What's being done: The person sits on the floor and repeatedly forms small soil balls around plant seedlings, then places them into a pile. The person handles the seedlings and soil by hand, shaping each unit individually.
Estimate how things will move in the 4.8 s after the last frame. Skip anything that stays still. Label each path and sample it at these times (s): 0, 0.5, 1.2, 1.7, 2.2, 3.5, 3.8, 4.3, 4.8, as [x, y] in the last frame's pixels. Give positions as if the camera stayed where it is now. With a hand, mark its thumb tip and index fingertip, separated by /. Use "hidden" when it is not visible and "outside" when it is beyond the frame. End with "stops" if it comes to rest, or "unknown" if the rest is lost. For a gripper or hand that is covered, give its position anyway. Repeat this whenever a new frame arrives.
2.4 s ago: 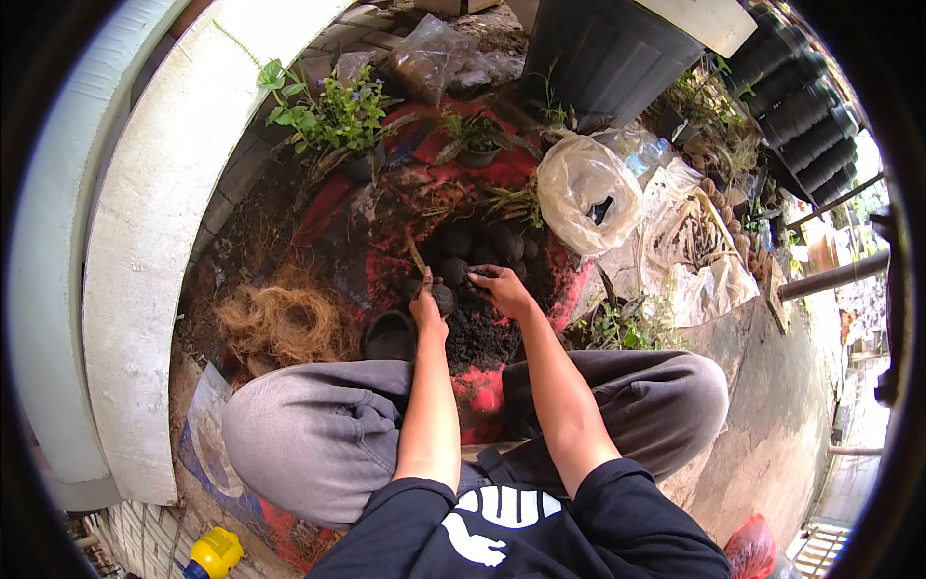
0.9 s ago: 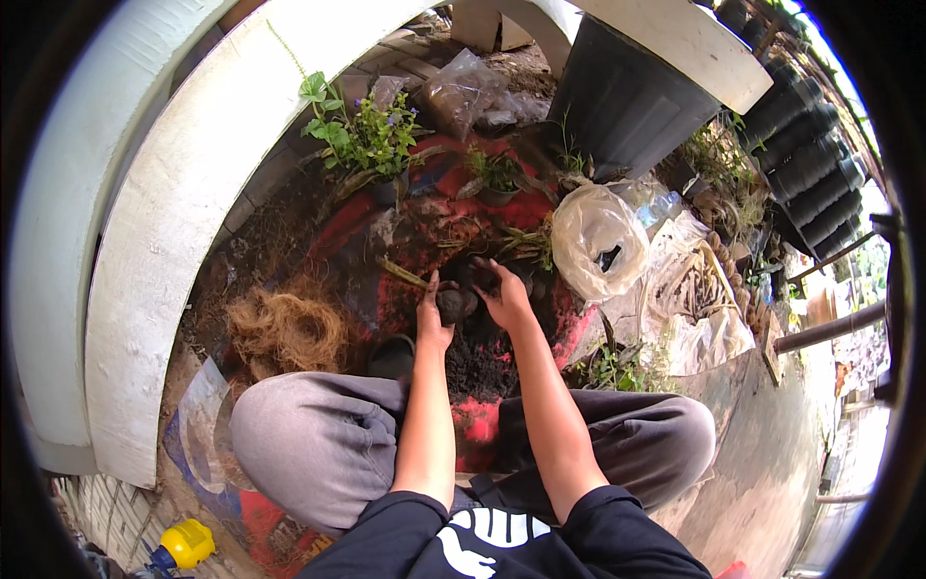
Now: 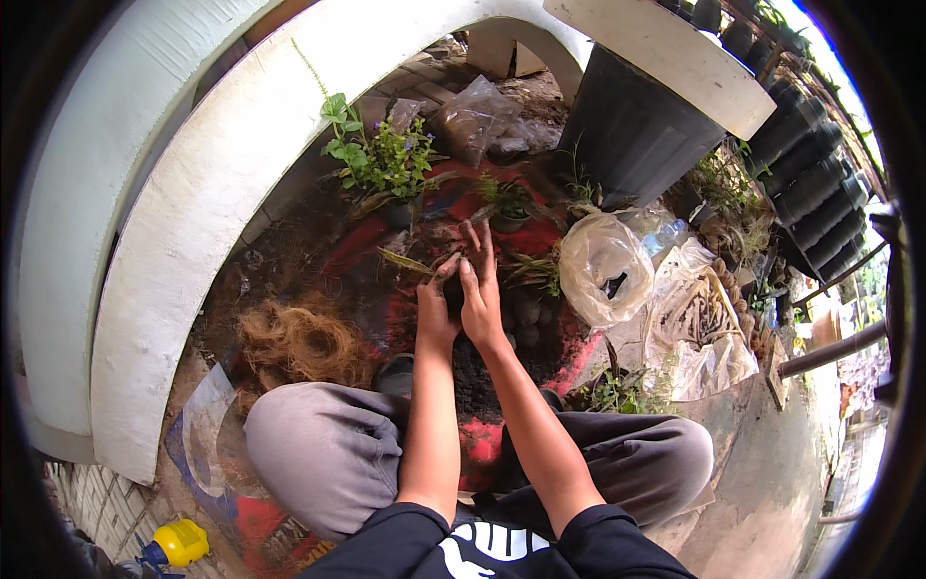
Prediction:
soil ball with long-leaf seedling: [453, 292] [457, 288] [466, 279] [439, 279] [434, 278] [439, 282] [440, 279] [429, 283] [473, 278]
left hand: [447, 261]/[458, 248] [448, 261]/[461, 253] [480, 283]/[479, 262] [417, 249]/[425, 250] [417, 247]/[428, 235] [396, 245]/[427, 238] [407, 240]/[438, 245] [393, 245]/[428, 237] [426, 234]/[464, 239]
right hand: [463, 261]/[480, 222] [463, 260]/[469, 232] [483, 249]/[477, 244] [461, 255]/[464, 240] [434, 280]/[438, 249] [427, 289]/[439, 256] [434, 281]/[446, 251] [422, 295]/[423, 260] [468, 270]/[466, 261]

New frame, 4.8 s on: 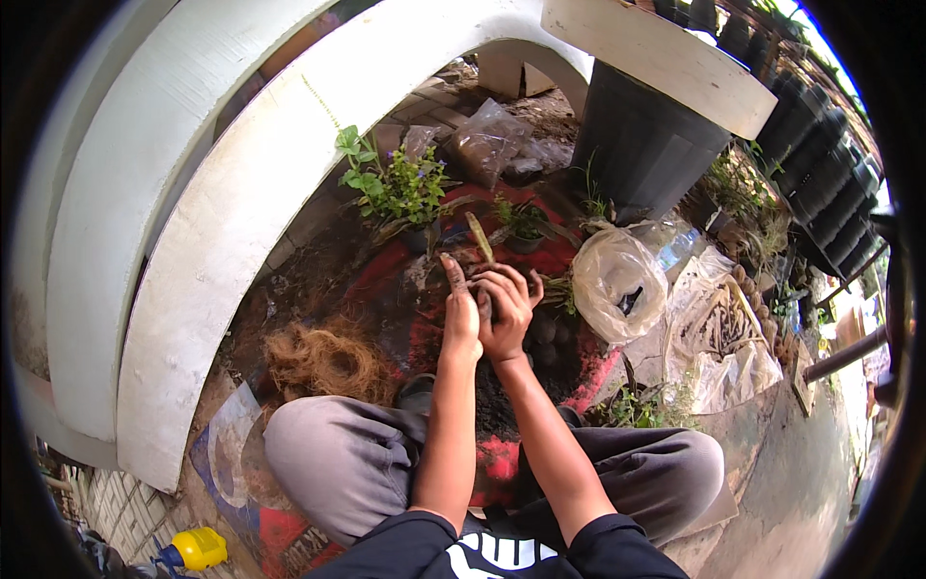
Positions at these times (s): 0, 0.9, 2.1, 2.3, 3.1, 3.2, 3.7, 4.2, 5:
soil ball with long-leaf seedling: [482, 300] [477, 295] [492, 294] [466, 297] [503, 275] [496, 280] [486, 290] [461, 304] [470, 295]
left hand: [436, 259]/[474, 262] [424, 258]/[469, 256] [425, 255]/[488, 259] [405, 264]/[470, 250] [432, 259]/[474, 237] [434, 260]/[471, 242] [427, 275]/[461, 261] [425, 267]/[467, 258] [421, 266]/[475, 253]
right hand: [476, 292]/[474, 283] [476, 287]/[468, 285] [522, 262]/[484, 267] [474, 282]/[459, 270] [493, 264]/[498, 251] [514, 255]/[504, 248] [498, 270]/[482, 263] [448, 315]/[453, 270] [459, 294]/[466, 267]

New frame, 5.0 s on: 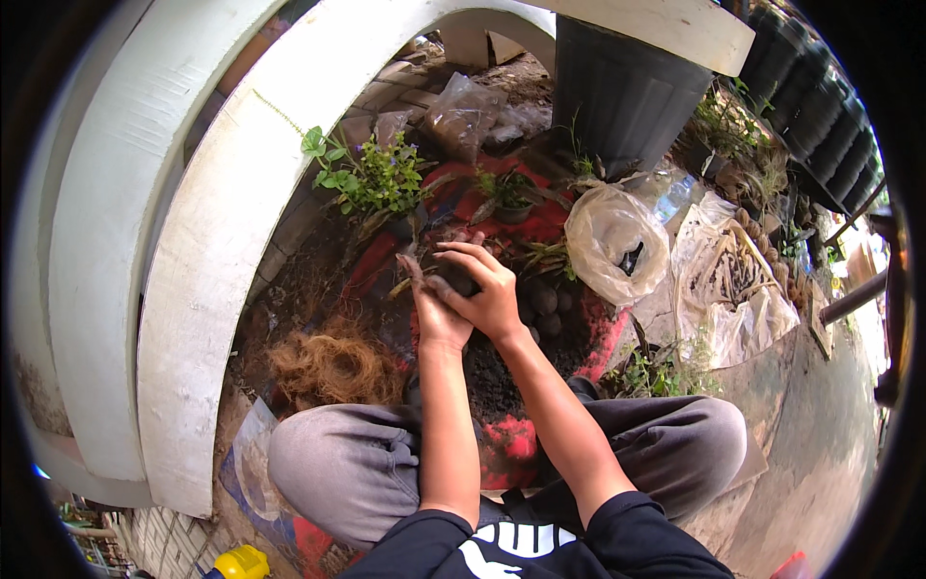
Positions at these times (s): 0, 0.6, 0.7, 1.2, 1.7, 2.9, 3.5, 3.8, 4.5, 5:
soil ball with long-leaf seedling: [453, 279] [469, 282] [467, 278] [463, 281] [451, 279] [465, 285] [457, 280] [488, 280] [452, 285] [458, 274]
left hand: [399, 258]/[455, 235] [438, 251]/[470, 242] [438, 248]/[462, 242] [443, 258]/[469, 249] [426, 253]/[458, 226] [403, 251]/[456, 236] [395, 258]/[448, 235] [403, 247]/[468, 245] [395, 266]/[457, 244] [381, 268]/[440, 234]
right hand: [440, 281]/[442, 252] [461, 258]/[464, 259] [463, 250]/[463, 259] [448, 262]/[452, 259] [431, 285]/[436, 261] [463, 266]/[450, 264] [447, 276]/[439, 270] [517, 240]/[476, 258] [447, 271]/[438, 264] [522, 239]/[472, 233]

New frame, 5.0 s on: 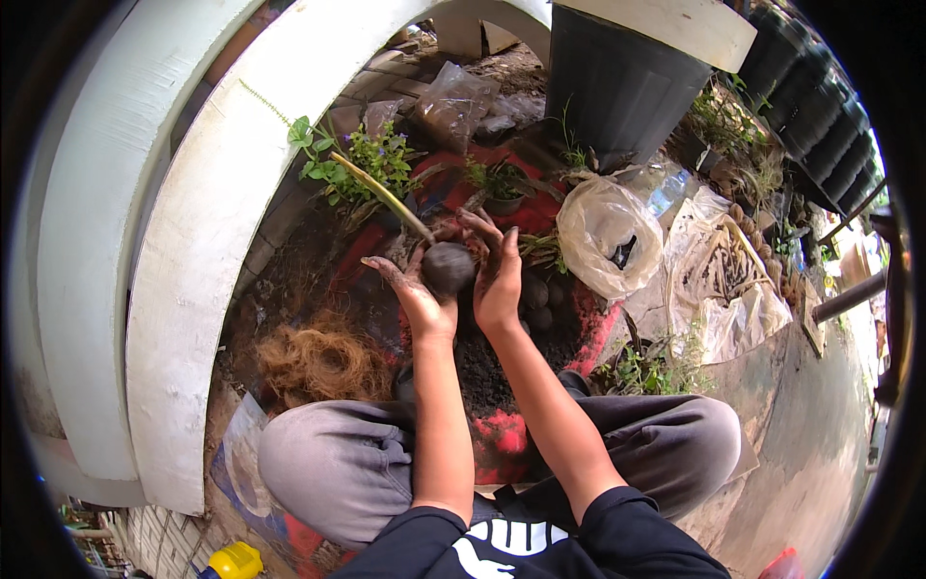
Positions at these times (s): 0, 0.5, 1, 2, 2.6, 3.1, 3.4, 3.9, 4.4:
soil ball with long-leaf seedling: [447, 268] [458, 285] [449, 287] [456, 260] [445, 313] [459, 323] [472, 323] [480, 274] [492, 295]
left hand: [367, 262]/[429, 226] [399, 267]/[450, 243] [415, 261]/[442, 262] [448, 228]/[456, 232] [438, 289]/[444, 287] [455, 298]/[462, 301] [469, 297]/[479, 295] [467, 248]/[485, 241] [474, 264]/[489, 260]
right hand: [513, 233]/[461, 226] [470, 241]/[452, 249] [499, 234]/[491, 238] [479, 356]/[480, 337] [489, 373]/[489, 355] [501, 331]/[499, 328] [500, 301]/[499, 299] [472, 266]/[484, 246] [504, 314]/[491, 263]

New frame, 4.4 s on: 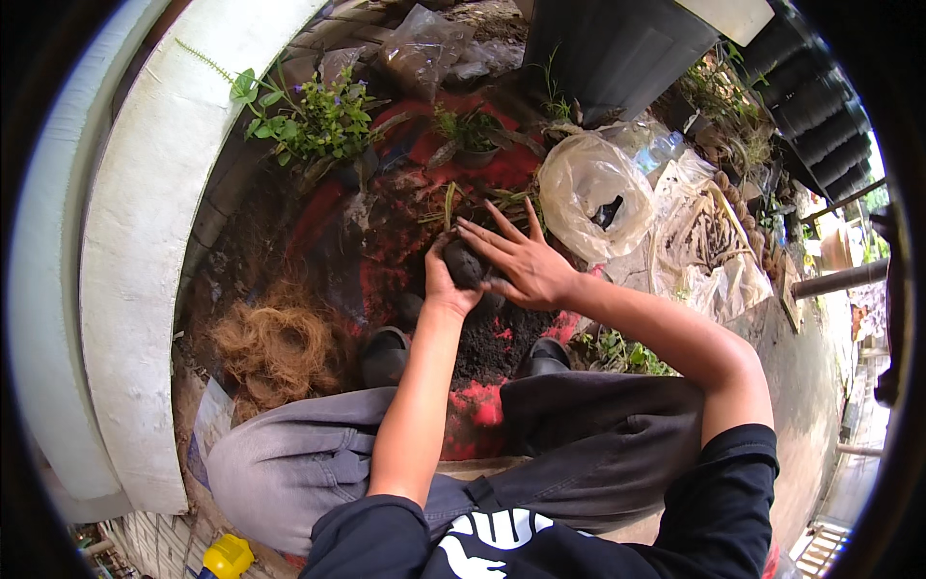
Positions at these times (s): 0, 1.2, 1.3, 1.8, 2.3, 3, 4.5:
soil ball with long-leaf seedling: [464, 263] [457, 240] [460, 239] [468, 235] [466, 227] [476, 230] [482, 196]
left hand: [444, 227]/[461, 222] [434, 210]/[458, 191] [431, 208]/[458, 195] [410, 181]/[454, 170] [398, 179]/[468, 164] [420, 166]/[480, 175] [383, 165]/[465, 153]
right hand: [480, 287]/[464, 228] [463, 264]/[457, 203] [469, 265]/[457, 205] [482, 269]/[463, 193] [472, 255]/[466, 176] [495, 258]/[465, 185] [486, 204]/[489, 129]

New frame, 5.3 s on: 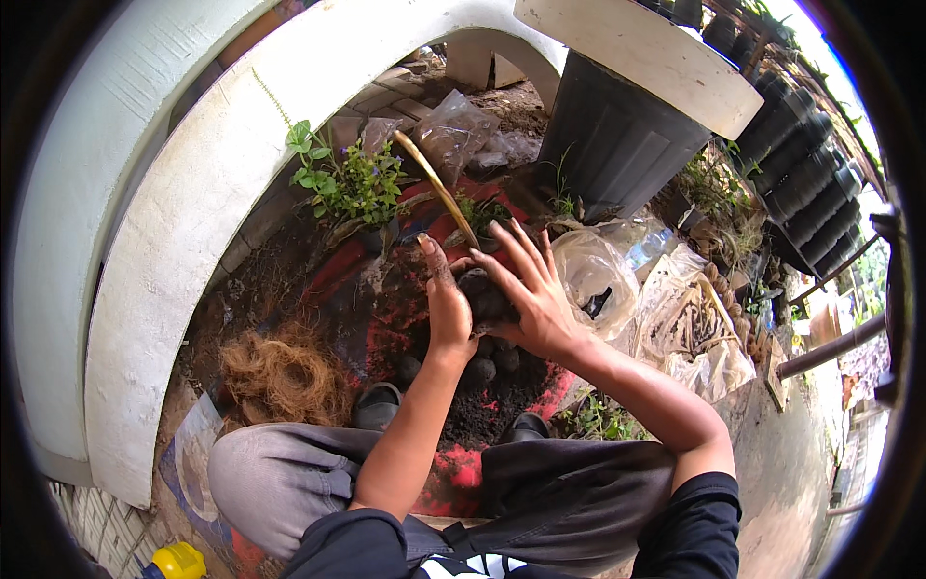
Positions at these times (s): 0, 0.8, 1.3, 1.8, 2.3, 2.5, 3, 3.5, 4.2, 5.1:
soil ball with long-leaf seedling: [488, 295] [495, 294] [498, 282] [482, 296] [493, 281] [481, 293] [481, 302] [489, 286] [439, 326] [439, 332]
left hand: [416, 245]/[481, 251] [461, 248]/[497, 249] [453, 249]/[493, 246] [427, 245]/[478, 257] [454, 241]/[494, 245] [441, 250]/[484, 249] [459, 265]/[486, 259] [463, 259]/[490, 257] [432, 300]/[439, 293] [433, 307]/[439, 301]
right hand: [479, 333]/[468, 268] [497, 323]/[482, 278] [495, 317]/[490, 267] [481, 329]/[468, 272] [481, 321]/[500, 229] [477, 323]/[469, 261] [479, 328]/[459, 281] [500, 283]/[498, 236] [469, 419]/[457, 398] [467, 403]/[471, 391]

